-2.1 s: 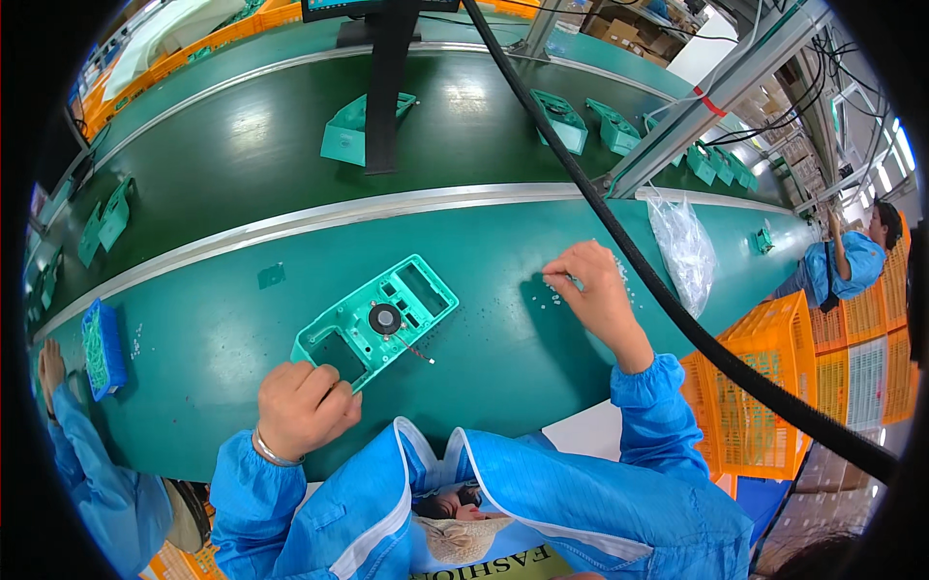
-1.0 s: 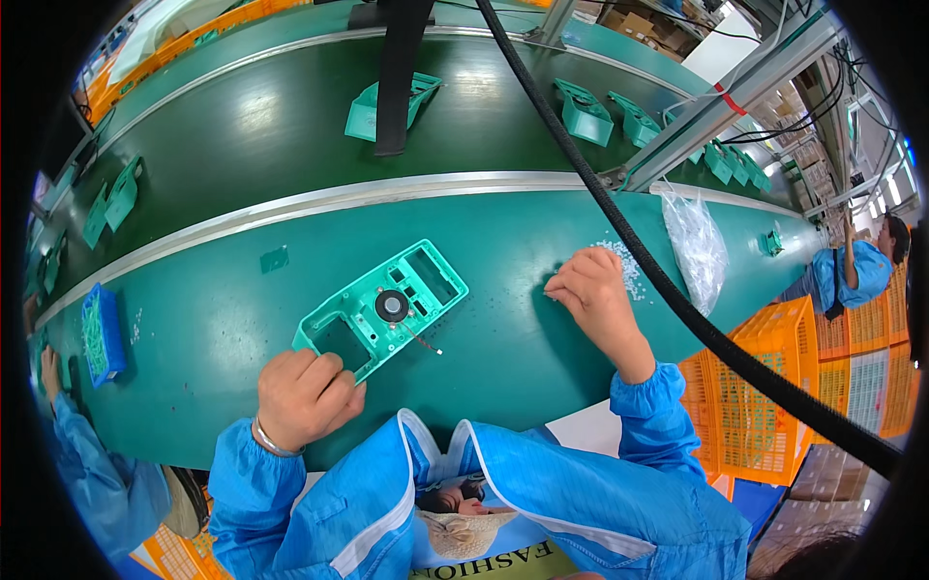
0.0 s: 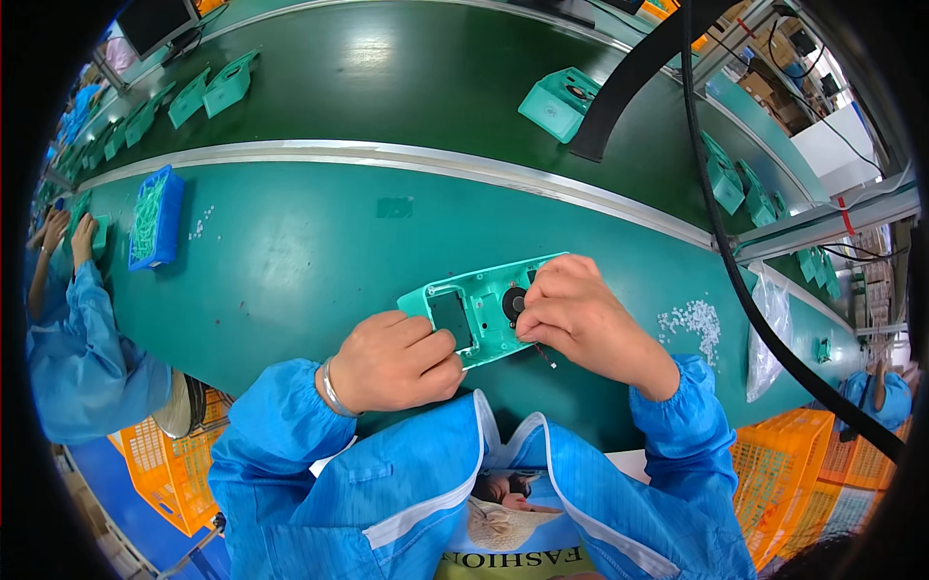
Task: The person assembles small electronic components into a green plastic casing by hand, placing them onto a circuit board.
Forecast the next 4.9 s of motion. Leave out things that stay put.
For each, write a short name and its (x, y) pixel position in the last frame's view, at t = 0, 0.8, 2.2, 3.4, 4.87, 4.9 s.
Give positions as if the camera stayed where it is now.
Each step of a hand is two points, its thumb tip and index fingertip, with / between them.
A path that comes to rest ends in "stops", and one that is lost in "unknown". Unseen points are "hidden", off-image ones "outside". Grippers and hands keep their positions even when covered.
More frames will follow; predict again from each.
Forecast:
green plastic casing: (486, 309) (476, 316) (553, 92) stops
green plastic casing: (229, 83) (229, 83) (229, 83) (537, 273) (534, 335) (532, 335)
left hand: (449, 367)/(437, 367) (451, 362)/(435, 369) (396, 62)/(378, 40) (436, 323)/(426, 314) (478, 378)/(472, 376) (478, 379)/(472, 377)
right hand: (525, 339)/(529, 335) (522, 339)/(526, 333) (508, 366)/(509, 361) (671, 310)/(675, 307) (564, 291)/(566, 286) (563, 291)/(566, 287)

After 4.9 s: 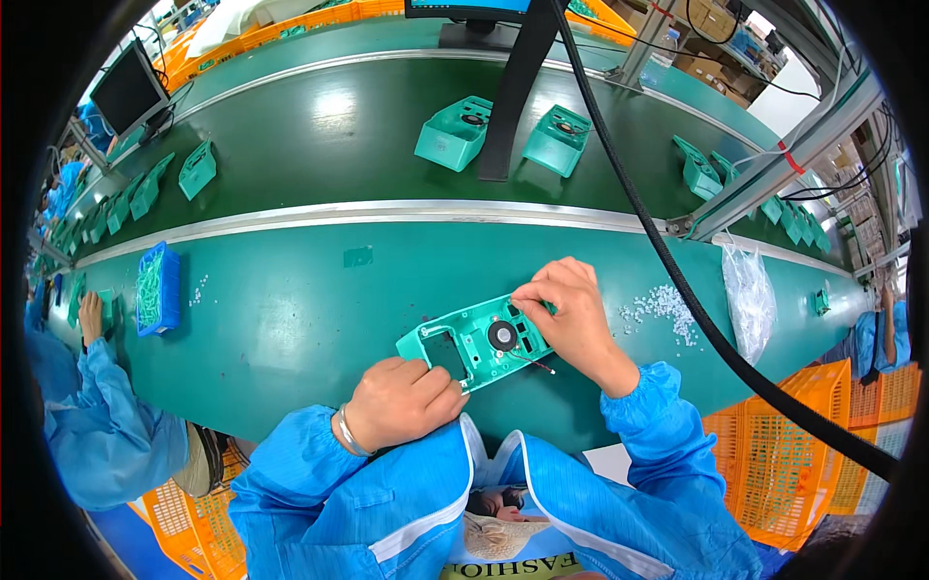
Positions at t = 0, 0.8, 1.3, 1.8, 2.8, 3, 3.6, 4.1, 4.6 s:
green plastic casing: (479, 342) (476, 341) (492, 338) (482, 330) (475, 316) (475, 315) (475, 315) (473, 316) (468, 320)
left hand: (455, 396)/(446, 393) (453, 398)/(442, 396) (471, 388)/(458, 388) (458, 387)/(455, 385) (428, 380)/(426, 375) (426, 380)/(426, 375) (430, 380)/(427, 375) (427, 381)/(426, 376) (437, 382)/(432, 377)
right hand: (520, 303)/(521, 299) (516, 308)/(516, 306) (538, 319)/(533, 302) (587, 317)/(578, 288) (639, 294)/(640, 291) (641, 289)/(642, 287) (637, 291)/(639, 288) (640, 296)/(643, 294) (599, 308)/(602, 301)

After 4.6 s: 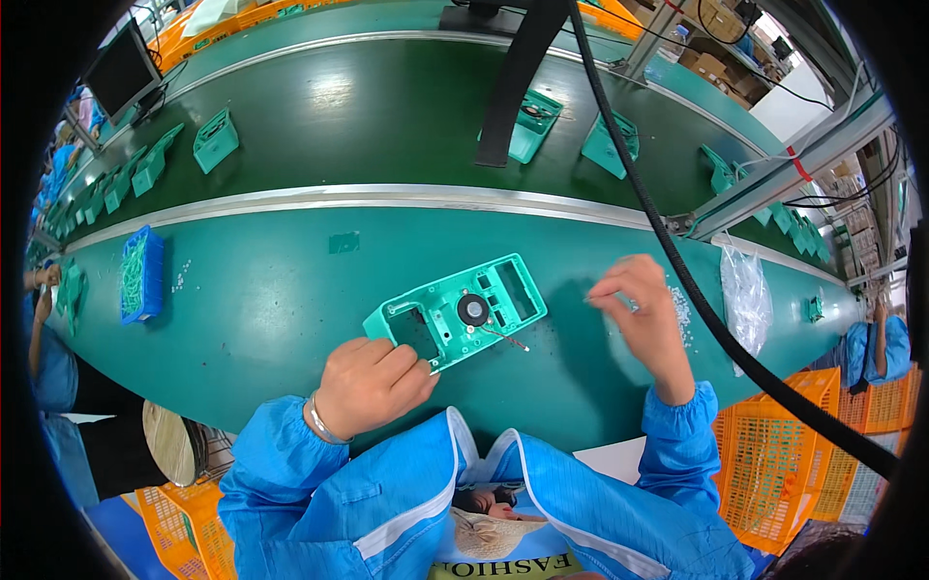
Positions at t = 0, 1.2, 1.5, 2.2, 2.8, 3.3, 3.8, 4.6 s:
green plastic casing: (456, 313) (448, 321) (447, 325) (426, 182) (464, 97) (489, 110) stops
green plastic casing: (215, 141) (215, 141) (215, 141) (215, 141) (215, 141) (215, 141) (215, 141) (249, 127)
left hand: (422, 377)/(416, 372) (426, 377)/(413, 376) (427, 378)/(415, 379) (382, 249)/(368, 241) (451, 127)/(437, 118) (338, 125)/(335, 109) (240, 145)/(233, 133) (290, 132)/(268, 137)
right hand: (593, 305)/(597, 298) (492, 344)/(490, 340) (486, 347)/(487, 343) (645, 267)/(649, 263) (615, 294)/(622, 290) (623, 298)/(626, 294) (625, 292)/(629, 292) (649, 272)/(652, 268)

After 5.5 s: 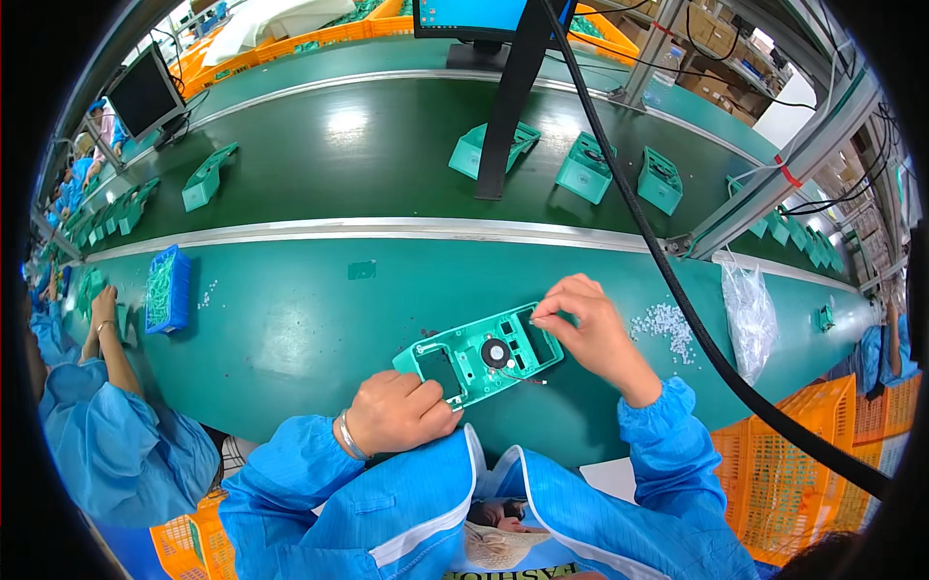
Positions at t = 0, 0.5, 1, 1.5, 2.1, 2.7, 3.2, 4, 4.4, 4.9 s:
green plastic casing: (479, 357) (467, 362) (453, 348) (459, 342) (459, 333) (461, 334) (462, 335) (445, 346) (444, 349) (444, 354)
left hand: (450, 407)/(430, 413) (454, 409)/(432, 417) (417, 401)/(398, 401) (423, 389)/(405, 392) (415, 391)/(395, 394) (420, 393)/(401, 396) (428, 393)/(407, 400) (437, 397)/(410, 404) stops
right hand: (536, 324)/(539, 320) (509, 321)/(513, 317) (482, 336)/(485, 322) (495, 327)/(489, 308) (655, 306)/(656, 301) (655, 306)/(656, 303) (661, 306)/(662, 305) (488, 375)/(488, 366) stops

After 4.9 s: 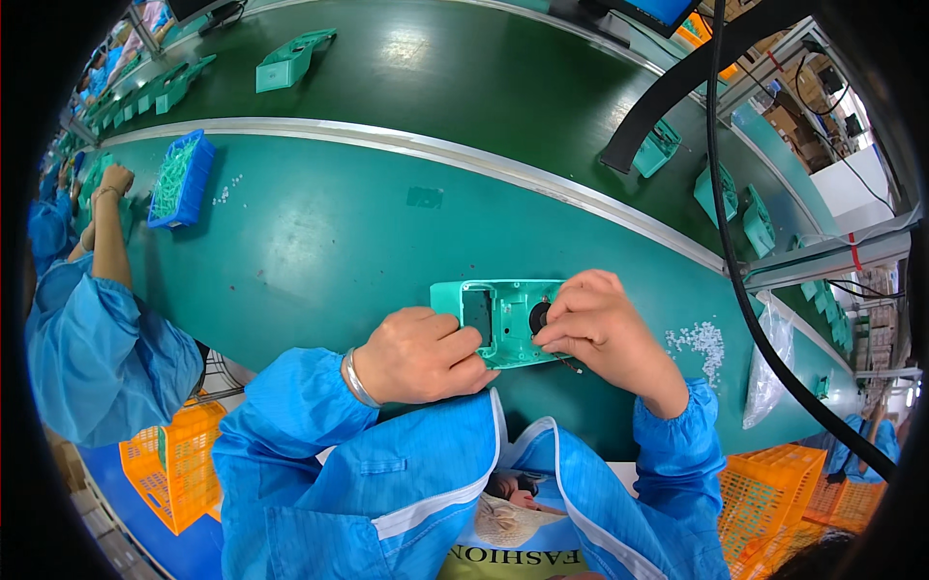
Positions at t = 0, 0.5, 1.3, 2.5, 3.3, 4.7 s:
green plastic casing: (508, 320) (515, 309) (505, 75) (556, 101) stops
green plastic casing: (290, 61) (290, 61) (290, 61) (504, 126) (599, 279) (569, 269)
left hand: (484, 365)/(451, 367) (490, 357)/(454, 359) (513, 98)/(494, 91) (455, 183)/(457, 158) (622, 267)/(601, 237) (542, 295)/(533, 284)
right hand: (544, 354)/(546, 346) (548, 340)/(546, 332) (527, 367)/(518, 361) (524, 372)/(522, 365) (537, 307)/(522, 301) (607, 383)/(610, 379)

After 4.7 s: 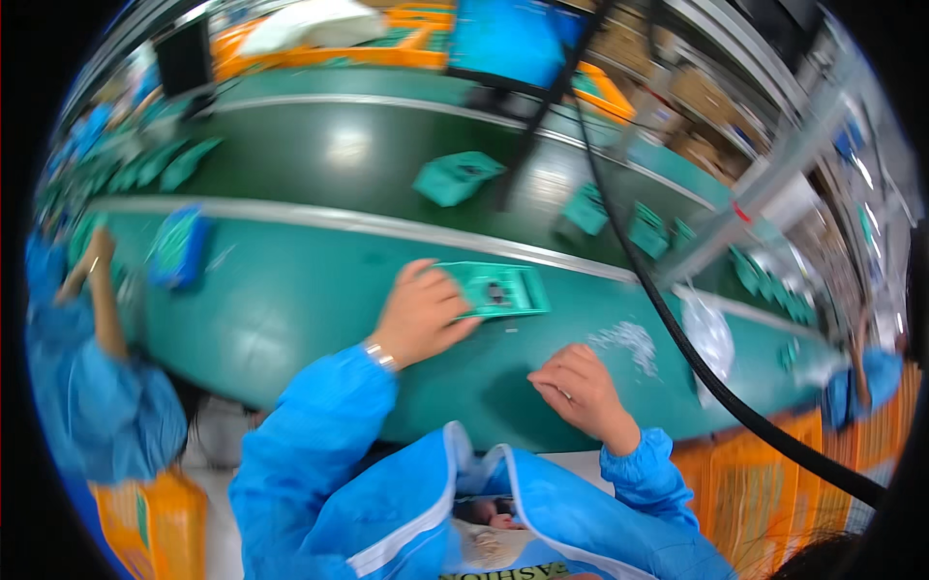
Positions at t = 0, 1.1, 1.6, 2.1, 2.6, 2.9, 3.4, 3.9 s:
green plastic casing: (486, 290) (479, 302) (479, 302) (480, 302) (488, 318) (486, 322) stops
left hand: (474, 322)/(465, 313) (445, 337)/(443, 333) (447, 337)/(443, 334) (450, 339)/(446, 332) (464, 361)/(458, 354) (465, 369)/(461, 358) stops
right hand: (541, 384)/(540, 376) (602, 339)/(605, 336) (605, 336)/(608, 332) (605, 337)/(609, 334) (541, 319)/(543, 311) (513, 337)/(515, 328) (507, 354)/(506, 346) (511, 358)/(508, 348)

